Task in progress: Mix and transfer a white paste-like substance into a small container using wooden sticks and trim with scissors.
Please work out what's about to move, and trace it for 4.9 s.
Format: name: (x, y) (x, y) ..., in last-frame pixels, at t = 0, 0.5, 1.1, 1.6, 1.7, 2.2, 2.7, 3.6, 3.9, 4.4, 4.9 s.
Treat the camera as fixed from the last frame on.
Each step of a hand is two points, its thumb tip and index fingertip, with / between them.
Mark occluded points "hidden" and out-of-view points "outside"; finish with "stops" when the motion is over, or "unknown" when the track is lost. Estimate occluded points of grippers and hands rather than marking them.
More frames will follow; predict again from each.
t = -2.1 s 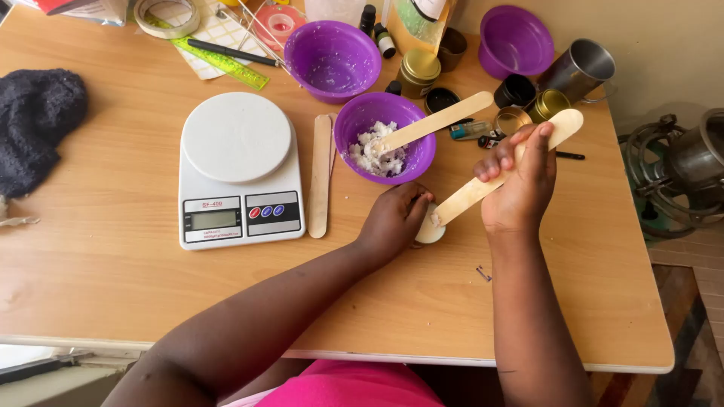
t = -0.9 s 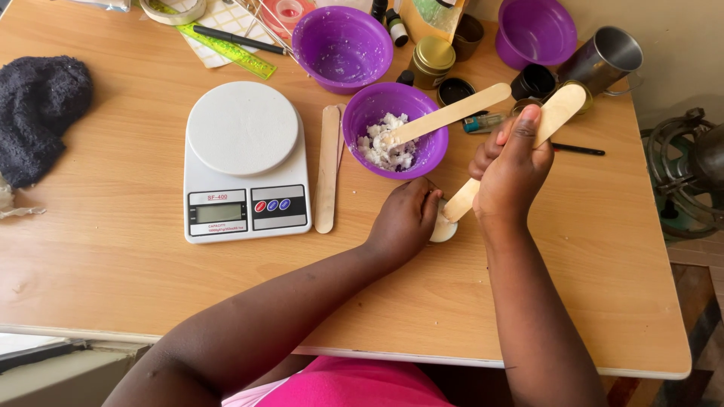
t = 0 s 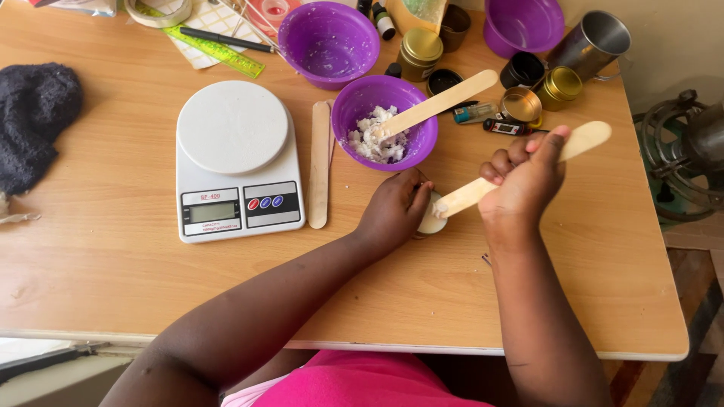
wooden craft stick: (521, 171) (536, 168) (517, 165) (512, 142) (518, 146) (529, 169) (528, 163) (528, 162) (532, 167) (546, 170) (531, 160)
left hand: (430, 181)/(427, 187) (447, 228)/(437, 182) (450, 240)/(445, 199) (450, 237)/(443, 200) (451, 238)/(444, 200) (456, 239)/(441, 193) (447, 245)/(442, 196) (447, 237)/(444, 200) (454, 246)/(442, 193) (451, 252)/(438, 187) (447, 240)/(443, 198)
right hand: (566, 123)/(531, 148) (576, 128)/(532, 155) (539, 131)/(503, 160) (536, 96)/(504, 137) (546, 99)/(514, 142) (573, 125)/(535, 158) (557, 121)/(517, 156) (564, 127)/(530, 157) (575, 134)/(537, 165) (592, 134)/(549, 163) (565, 122)/(531, 158)

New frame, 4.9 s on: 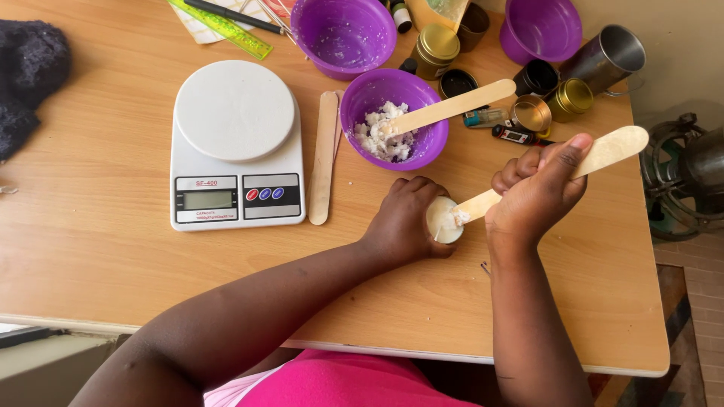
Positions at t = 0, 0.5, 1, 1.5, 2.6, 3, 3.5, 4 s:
wooden craft stick: (549, 176) (544, 183) (564, 193) (630, 186) (503, 77) (485, 88) (517, 76) (523, 75)
small gold tin of white wax: (445, 220) (444, 219) (444, 220) (439, 191) (390, 106) (396, 108) (399, 112) (387, 104)
left hand: (450, 248)/(449, 205) (448, 245)/(447, 204) (444, 253)/(446, 201) (461, 228)/(427, 168) (388, 131)/(410, 79) (380, 122)/(421, 87) (379, 127)/(424, 93) (382, 124)/(406, 80)
right hand: (589, 141)/(547, 174) (589, 152)/(550, 177) (623, 159)/(573, 186) (694, 145)/(616, 164) (513, 51)/(470, 71) (499, 60)/(466, 85) (506, 54)/(483, 73) (526, 52)/(504, 68)

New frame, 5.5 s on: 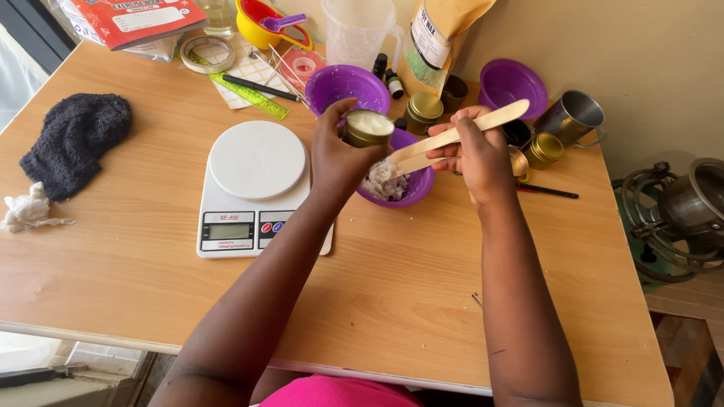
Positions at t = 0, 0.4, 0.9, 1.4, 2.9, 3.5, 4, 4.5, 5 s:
wooden craft stick: (457, 133) (455, 147) (423, 161) stops
small gold tin of white wax: (368, 129) (395, 162) (421, 275) (422, 268) (415, 238) stops
yellow-handled scissors: hidden hidden hidden hidden (516, 173) (482, 267) (466, 270) (465, 277) (478, 286)
left hand: (389, 151)/(355, 102) (405, 186)/(383, 117) (413, 298)/(436, 269) (420, 286)/(423, 268) (421, 249)/(411, 246) (404, 244)/(398, 240) (413, 246)/(409, 241) (408, 240)/(408, 239) (408, 235)/(411, 233)
right hand: (461, 114)/(455, 120) (472, 134)/(492, 123) (477, 159)/(488, 146) (550, 177)/(561, 169) (527, 168)/(536, 174) (487, 206)/(495, 195) (463, 293)/(466, 250) (485, 299)/(488, 268) (495, 313)/(489, 278)

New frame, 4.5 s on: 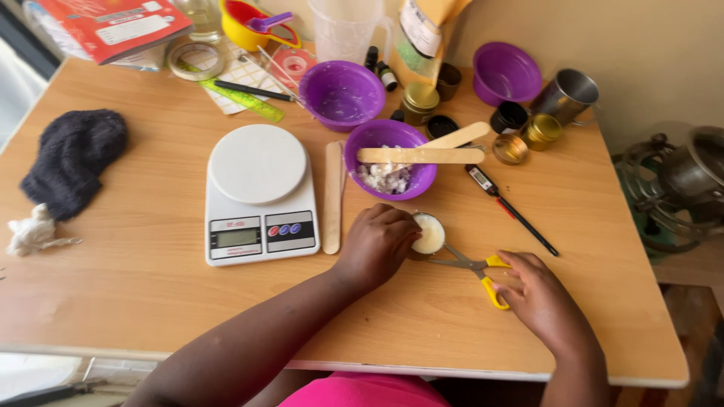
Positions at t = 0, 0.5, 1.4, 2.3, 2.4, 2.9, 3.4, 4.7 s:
yellow-handled scissors: (475, 266) (488, 273) (470, 282) (447, 270) (449, 270) (456, 276) (468, 279) (463, 198)
left hand: (417, 234)/(417, 234) (416, 229)/(419, 228) (419, 225)/(421, 220) (423, 229)/(423, 228) (423, 227)/(422, 224) (420, 222)/(420, 221) (407, 221)/(410, 223) (410, 221)/(411, 221)
right hand: (497, 286)/(497, 255) (506, 299)/(498, 264) (489, 319)/(486, 281) (458, 302)/(457, 270) (458, 302)/(458, 271) (465, 306)/(466, 280) (478, 313)/(477, 278) (509, 221)/(522, 208)

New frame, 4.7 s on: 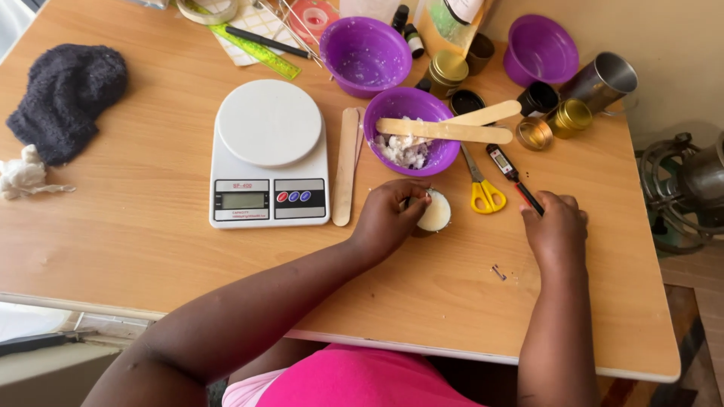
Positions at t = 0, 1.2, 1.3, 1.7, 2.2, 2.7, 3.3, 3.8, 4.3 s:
wooden craft stick: (443, 131) (451, 131) (449, 132) (484, 125) (511, 136) (538, 174) (512, 158) (530, 165) (551, 178)
small gold tin of white wax: (432, 213) (432, 213) (432, 213) (432, 213) (432, 213) (441, 216) (446, 219) (445, 221) (450, 216)
left hand: (428, 201)/(428, 200) (433, 200)/(432, 199) (434, 199)/(433, 199) (438, 201)/(437, 198) (432, 196)/(432, 194) (441, 191)/(442, 200) (439, 192)/(439, 196) (436, 193)/(444, 194) (441, 199)/(436, 200)
right hand: (525, 210)/(539, 198) (476, 136)/(494, 118) (476, 142)/(497, 126) (518, 121)/(528, 122) (568, 136)/(549, 143) (612, 145)/(570, 157) (558, 136)/(520, 162) (591, 133)/(551, 156) (606, 158)/(565, 177)

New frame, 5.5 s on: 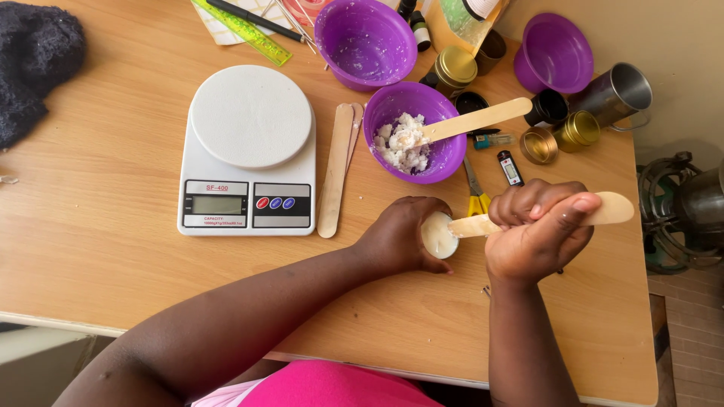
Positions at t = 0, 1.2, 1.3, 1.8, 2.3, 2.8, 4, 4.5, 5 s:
wooden craft stick: (539, 218) (535, 180) (536, 181) (536, 191) (546, 205) (559, 213) (535, 198) (558, 225) (551, 222)
left hand: (448, 276)/(448, 220) (450, 264)/(449, 213) (446, 269)/(448, 218) (447, 268)/(450, 218) (453, 273)/(447, 213) (442, 272)/(447, 218) (444, 267)/(451, 225) (442, 283)/(443, 206) (437, 267)/(449, 230)
right hand: (591, 204)/(541, 218) (590, 131)/(547, 165) (595, 140)/(551, 170) (600, 156)/(558, 182) (621, 178)/(568, 199) (624, 191)/(572, 205) (593, 164)/(553, 190) (616, 219)/(562, 229) (607, 216)/(558, 225)

